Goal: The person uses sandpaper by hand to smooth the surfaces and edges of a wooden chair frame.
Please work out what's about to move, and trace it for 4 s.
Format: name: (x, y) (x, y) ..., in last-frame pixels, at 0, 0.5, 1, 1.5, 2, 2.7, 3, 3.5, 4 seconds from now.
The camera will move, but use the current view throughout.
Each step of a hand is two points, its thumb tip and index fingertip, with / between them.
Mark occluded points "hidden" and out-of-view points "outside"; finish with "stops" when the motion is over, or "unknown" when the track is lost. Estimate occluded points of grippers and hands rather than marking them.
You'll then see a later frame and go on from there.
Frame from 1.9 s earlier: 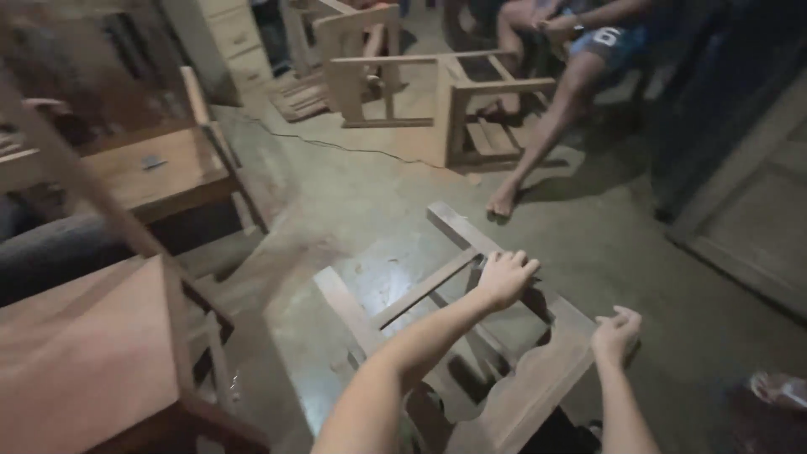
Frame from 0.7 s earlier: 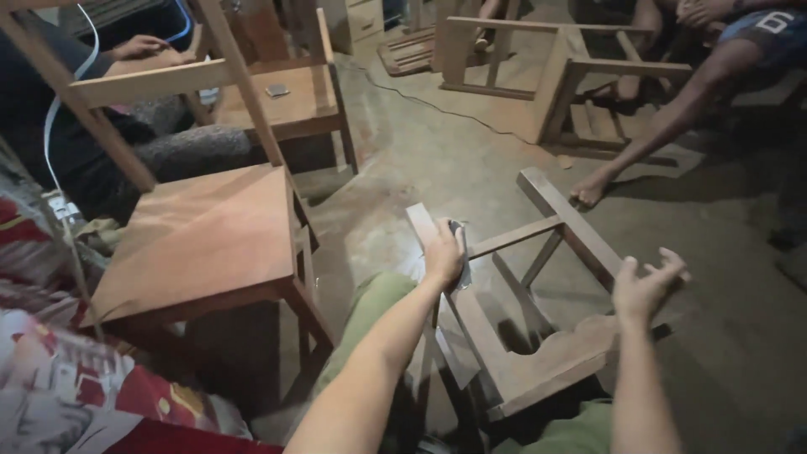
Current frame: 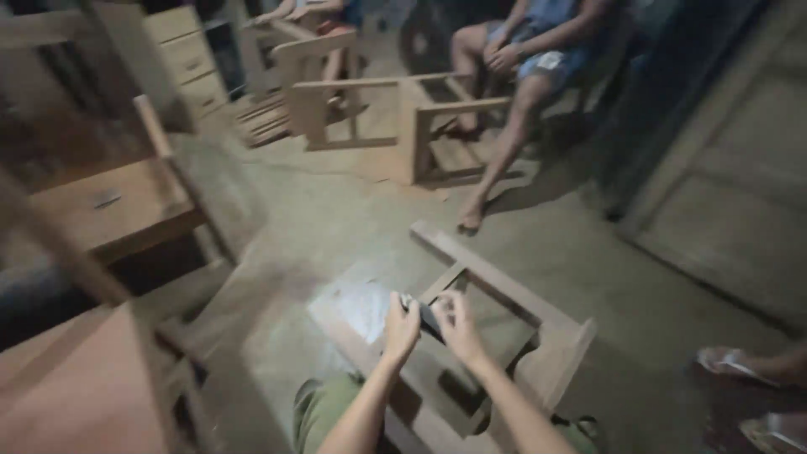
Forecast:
dark folded sandpaper: (425, 317) (456, 297) (469, 315) (472, 317) (476, 229) (479, 257) (447, 241) (472, 248) (457, 243)
left hand: (411, 296)/(407, 301) (468, 307)/(453, 290) (458, 298)/(463, 305) (461, 318)/(469, 297) (414, 314)/(391, 295) (415, 315)/(403, 325) (423, 319)/(406, 324) (417, 326)/(410, 323) (410, 331)/(409, 329)
right hand: (435, 305)/(441, 293) (465, 312)/(449, 304) (479, 303)/(489, 304) (486, 325)/(493, 304) (465, 238)/(478, 247) (484, 265)/(485, 265) (442, 244)/(451, 247) (466, 250)/(475, 246) (450, 243)/(456, 241)

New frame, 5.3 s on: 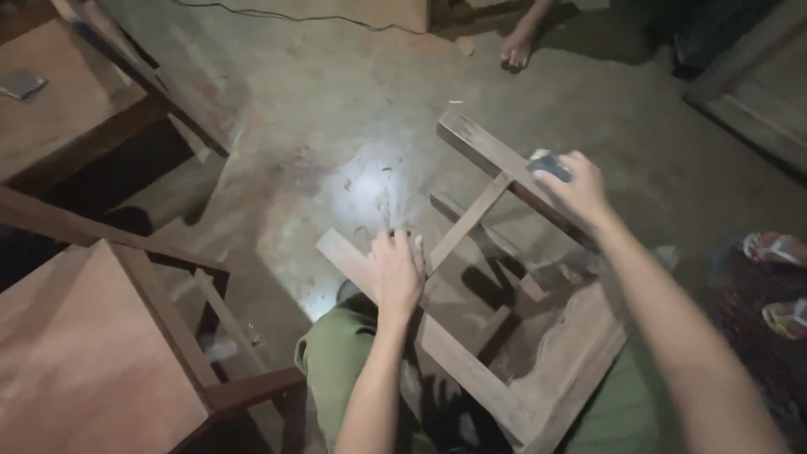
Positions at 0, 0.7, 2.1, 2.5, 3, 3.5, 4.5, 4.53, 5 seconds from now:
dark folded sandpaper: (549, 166) (472, 116) (469, 101) (476, 107) (465, 101) (478, 109) (471, 123) (467, 120) (474, 121)
wooden chair frame with scalloped apron: (494, 280) (502, 276) (496, 272) (497, 268) (487, 267) (455, 222) (461, 225) stops
right hand: (531, 171)/(546, 166) (464, 122)/(477, 110) (460, 110)/(474, 94) (464, 116)/(480, 101) (456, 103)/(473, 91) (471, 112)/(489, 96) (469, 139)/(453, 116) stops

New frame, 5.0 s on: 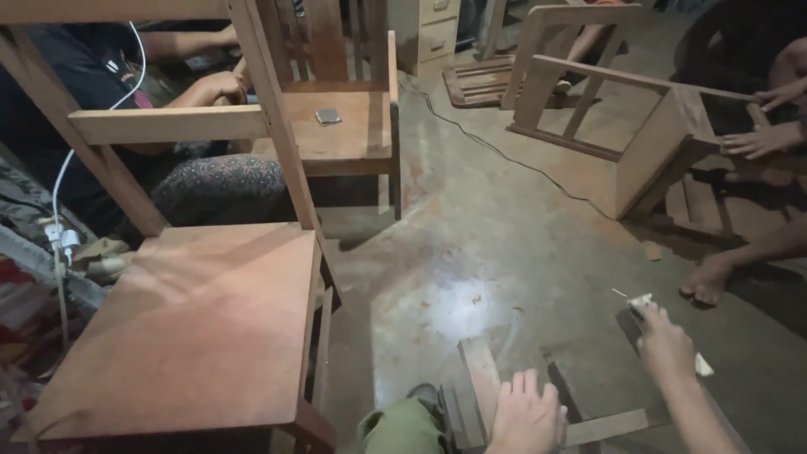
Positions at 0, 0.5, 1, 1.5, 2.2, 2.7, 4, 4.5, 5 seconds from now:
dark folded sandpaper: (661, 328) (671, 331) (671, 345) (668, 349) (678, 364) (669, 357) (677, 360) (687, 359) (700, 369)
wooden chair frame with scalloped apron: (605, 426) outside outside outside outside outside outside outside outside
left hand: (567, 409)/(546, 400) (566, 407)/(548, 395) (564, 406)/(545, 397) (564, 405)/(543, 400) (596, 446)/(559, 415) (585, 437)/(547, 417) stops
right hand: (649, 339)/(643, 310) (653, 340)/(648, 315) (632, 333)/(649, 313) (641, 343)/(648, 318) (648, 365)/(652, 331) (637, 344)/(644, 320) (647, 360)/(632, 328) (652, 345)/(648, 325) (674, 367)/(662, 351)

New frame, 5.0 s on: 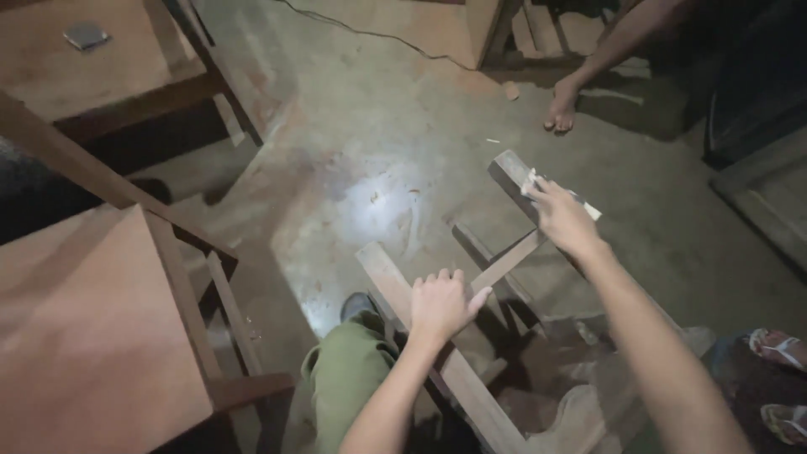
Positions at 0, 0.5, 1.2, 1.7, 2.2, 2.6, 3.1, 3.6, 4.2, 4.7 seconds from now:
dark folded sandpaper: (559, 197) (552, 183) (553, 195) (551, 194) (556, 183) (548, 190) (535, 163) (516, 153) (534, 182) (548, 192)
wooden chair frame with scalloped apron: (532, 318) (529, 326) (536, 294) (532, 287) (539, 282) (534, 290) (522, 328) (522, 320) stops
left hand: (489, 294)/(458, 289) (485, 283)/(464, 277) (508, 279)/(493, 269) (499, 270)/(492, 268) (504, 273)/(490, 263) (501, 283)/(492, 263) (512, 280)/(491, 261) stops
right hand: (540, 204)/(529, 193) (553, 186)/(561, 177) (556, 208)/(563, 195) (550, 198)/(557, 194) (548, 182)/(559, 180) (546, 183)/(557, 172) (527, 164)/(540, 159) (514, 157)/(526, 148) (527, 176)/(537, 173) (533, 190)/(549, 188)

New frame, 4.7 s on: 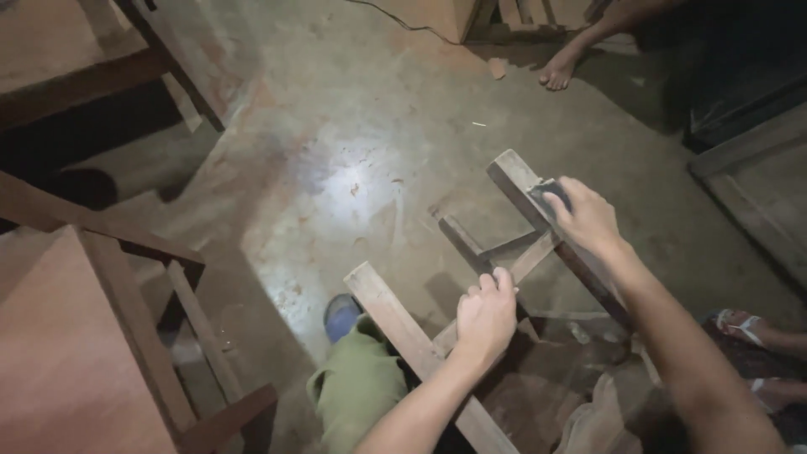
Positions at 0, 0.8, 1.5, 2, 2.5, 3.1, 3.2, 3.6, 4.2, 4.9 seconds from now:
dark folded sandpaper: (551, 195) (518, 133) (531, 150) (590, 276) (464, 316) (485, 361) (479, 355) (443, 299) (623, 285) (620, 289)
wooden chair frame with scalloped apron: (523, 328) (522, 318) (518, 323) (532, 330) (532, 330) (532, 330) (532, 330) (532, 330) (499, 336) (506, 337)
left hand: (514, 291)/(495, 272) (515, 288)/(495, 269) (515, 283)/(497, 274) (595, 326)/(569, 283) (478, 324)/(481, 335) (505, 374)/(477, 359) (500, 372)/(476, 344) (460, 292)/(429, 273) (641, 295)/(612, 265) (627, 292)/(621, 274)
right hand: (536, 195)/(551, 191) (505, 135)/(523, 143) (517, 148)/(538, 161) (607, 260)/(594, 263) (651, 359)/(666, 319) unknown

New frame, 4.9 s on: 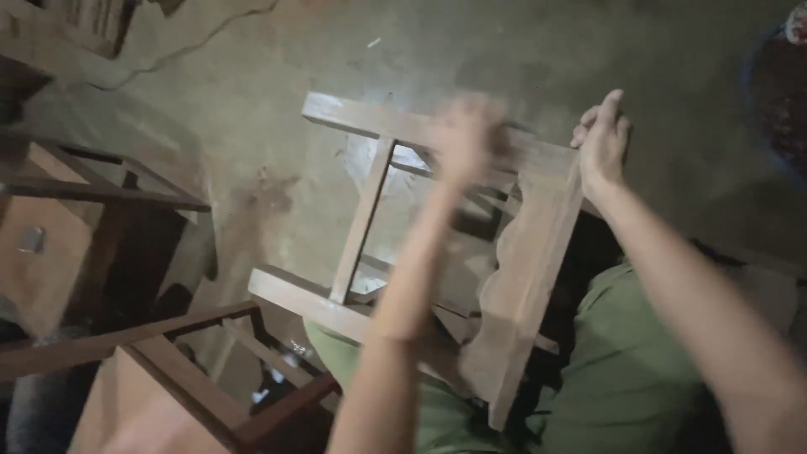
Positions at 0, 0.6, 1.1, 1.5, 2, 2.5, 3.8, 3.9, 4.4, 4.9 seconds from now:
dark folded sandpaper: (489, 136) (425, 124) (437, 111) (486, 131) (550, 180) (563, 154) (396, 108) (461, 117) (423, 116) (323, 89)
wooden chair frame with scalloped apron: (426, 242) (424, 240) (419, 228) (424, 233) (418, 236) (423, 234) (429, 220) (430, 213) (437, 235) (439, 222)
left hand: (498, 134)/(482, 121) (448, 115)/(431, 103) (453, 122)/(433, 104) (491, 135)/(473, 117) (560, 190)/(551, 173) (573, 161)/(568, 152) (408, 102)/(415, 87) (472, 117)/(487, 101) (397, 91)/(412, 83) (326, 96)/(336, 83)
right hand: (620, 87)/(584, 118) (633, 83)/(585, 122) (607, 82)/(573, 120) (619, 82)/(578, 121) (619, 86)/(573, 123) (606, 90)/(572, 125) (577, 89)/(593, 101) (576, 90)/(594, 96) (578, 116)/(578, 104) (569, 114)/(574, 107)

